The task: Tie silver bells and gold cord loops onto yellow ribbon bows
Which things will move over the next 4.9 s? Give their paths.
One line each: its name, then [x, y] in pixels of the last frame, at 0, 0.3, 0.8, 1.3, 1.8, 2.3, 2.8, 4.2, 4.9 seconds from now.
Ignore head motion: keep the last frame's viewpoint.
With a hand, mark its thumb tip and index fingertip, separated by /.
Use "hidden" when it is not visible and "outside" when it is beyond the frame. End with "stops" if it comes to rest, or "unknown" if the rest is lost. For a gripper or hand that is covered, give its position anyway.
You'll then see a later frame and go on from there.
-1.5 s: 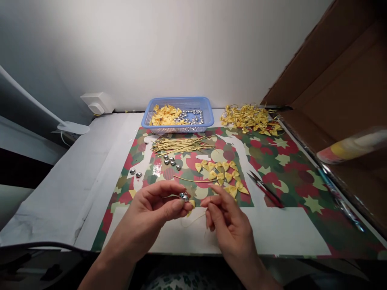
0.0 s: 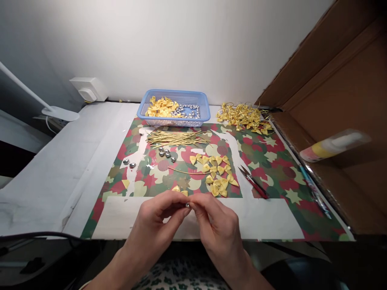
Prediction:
silver bell: [187, 205] [174, 208] [177, 196] [176, 198] [178, 203] [177, 206] [179, 211] [183, 206] [183, 210]
needle with thread: hidden [238, 198] [275, 203] [329, 211] [198, 201] [186, 202] [186, 205] [187, 207] [186, 210]
left hand: [187, 207]/[193, 203] [174, 209]/[174, 207] [175, 196]/[179, 195] [173, 187]/[179, 184] [176, 190]/[178, 194] [179, 199]/[176, 199] [178, 203]/[178, 200] [169, 209]/[180, 212] [168, 209]/[180, 212]
right hand: [197, 202]/[190, 206] [249, 188]/[242, 194] unknown

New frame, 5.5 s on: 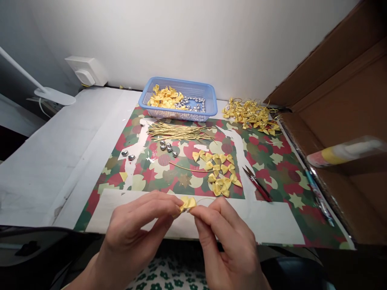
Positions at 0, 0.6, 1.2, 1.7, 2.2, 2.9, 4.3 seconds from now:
silver bell: [185, 211] [185, 215] [186, 220] hidden hidden [191, 239] [186, 203]
yellow ribbon bow: [187, 205] [188, 208] [190, 213] [191, 210] [188, 213] [183, 217] [184, 217]
left hand: [170, 211]/[183, 216] [171, 209]/[182, 218] [174, 214]/[185, 226] [177, 215]/[192, 218] [177, 211]/[190, 222] [181, 214]/[178, 216] [183, 214]/[184, 213]
right hand: [204, 219]/[189, 213] [207, 214]/[189, 210] [202, 215]/[192, 225] [196, 216]/[194, 211] [193, 202]/[181, 213] [191, 137]/[198, 144] [184, 200]/[183, 210]

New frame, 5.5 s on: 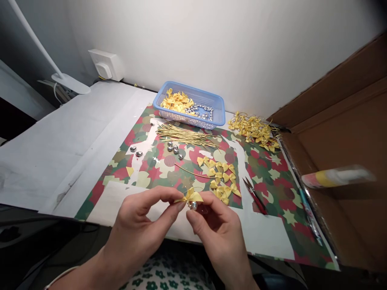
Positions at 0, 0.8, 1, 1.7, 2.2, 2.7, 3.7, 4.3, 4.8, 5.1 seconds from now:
silver bell: [193, 205] [190, 206] [190, 202] [193, 204] [191, 204] [191, 202] [190, 238] [191, 230] [193, 225] [191, 229]
yellow ribbon bow: [191, 197] [190, 196] [189, 193] [188, 192] [191, 193] [192, 192] [196, 227] [196, 221] [194, 217] [195, 223]
needle with thread: hidden hidden hidden hidden hidden hidden [267, 155] [207, 207] [238, 192] [253, 185]
left hand: [178, 201]/[184, 198] [182, 199]/[184, 197] [179, 198]/[182, 195] [182, 196]/[182, 194] [186, 196]/[185, 195] [187, 193]/[185, 193] [193, 223]/[193, 224] [183, 217]/[192, 229] [196, 228]/[199, 209] [195, 232]/[195, 219]
right hand: [189, 206]/[186, 206] [199, 194]/[184, 218] [189, 200]/[183, 213] [189, 205]/[190, 201] [191, 199]/[184, 210] [202, 199]/[189, 203] [281, 150]/[279, 143] [221, 200]/[214, 197] [203, 211]/[201, 228] [263, 178]/[259, 171]

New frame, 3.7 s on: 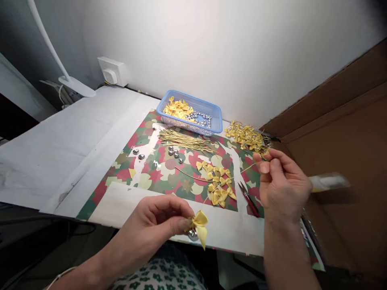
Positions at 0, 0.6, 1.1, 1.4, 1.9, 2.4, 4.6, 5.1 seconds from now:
silver bell: [192, 234] [193, 226] [194, 222] [193, 226] [194, 234] hidden [183, 205] [183, 205]
yellow ribbon bow: [198, 223] [198, 218] [196, 215] [198, 220] [201, 229] [196, 209] [187, 199] [187, 199]
needle with thread: [259, 161] [207, 206] [235, 192] [247, 187] [210, 199] hidden [200, 203] [204, 202]
left hand: [195, 220]/[195, 220] [186, 215]/[195, 224] [197, 225]/[201, 207] [196, 228]/[197, 217] [197, 239]/[202, 189] [190, 207]/[199, 194] [187, 139]/[186, 133] [180, 144]/[180, 138]
right hand: [271, 156]/[269, 151] [220, 199]/[213, 198] [204, 210]/[201, 226] [256, 181]/[253, 174] [224, 200]/[217, 189] [206, 209]/[198, 216] [213, 200]/[208, 193] [213, 202]/[205, 201]

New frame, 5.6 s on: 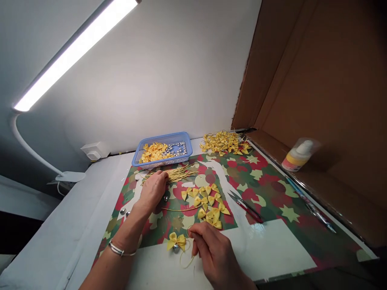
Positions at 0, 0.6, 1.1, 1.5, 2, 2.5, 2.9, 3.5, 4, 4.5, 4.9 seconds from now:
gold cord: hidden hidden [178, 252] [191, 281] [177, 247] [174, 260] [175, 261] [174, 263] [174, 262] [174, 264] [173, 265]
needle with thread: [189, 238] [190, 239] [188, 235] [187, 231] hidden hidden hidden hidden hidden [177, 250] [174, 251]
right hand: [197, 232]/[189, 238] [196, 233]/[188, 238] [191, 215]/[187, 219] [185, 222]/[189, 232] [180, 221]/[186, 235] [183, 241]/[175, 243] [188, 253]/[171, 246] [184, 257]/[170, 246] [183, 250]/[172, 254] [194, 254]/[175, 255] [190, 254]/[172, 257]

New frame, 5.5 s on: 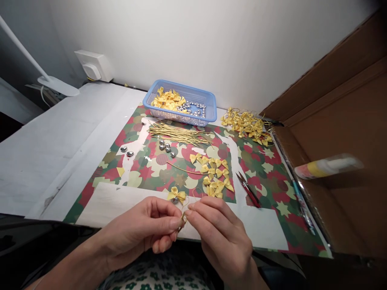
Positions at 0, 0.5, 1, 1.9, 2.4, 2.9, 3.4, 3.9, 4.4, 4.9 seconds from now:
silver bell: [175, 201] [175, 201] [175, 201] [175, 201] [175, 201] [175, 201] [178, 209] hidden hidden hidden
yellow ribbon bow: [176, 194] [176, 194] [176, 194] [176, 194] [176, 194] [176, 194] [184, 206] stops
gold cord: [183, 221] [185, 233] [182, 217] [180, 220] [178, 218] [182, 213] [186, 216] [188, 230] stops
left hand: [185, 218]/[179, 229] [184, 223]/[174, 233] [180, 216]/[182, 212] [177, 215]/[178, 230] [170, 207]/[176, 206] [174, 190]/[180, 183] [180, 194]/[181, 197] [177, 205]/[186, 204] [181, 212]/[183, 211] [178, 209]/[180, 214]
right hand: [202, 222]/[184, 214] [195, 219]/[179, 218] [192, 213]/[186, 224] [186, 219]/[180, 219] [187, 210]/[181, 220] [192, 203]/[185, 209] [195, 203]/[189, 210] [193, 210]/[186, 219] stops

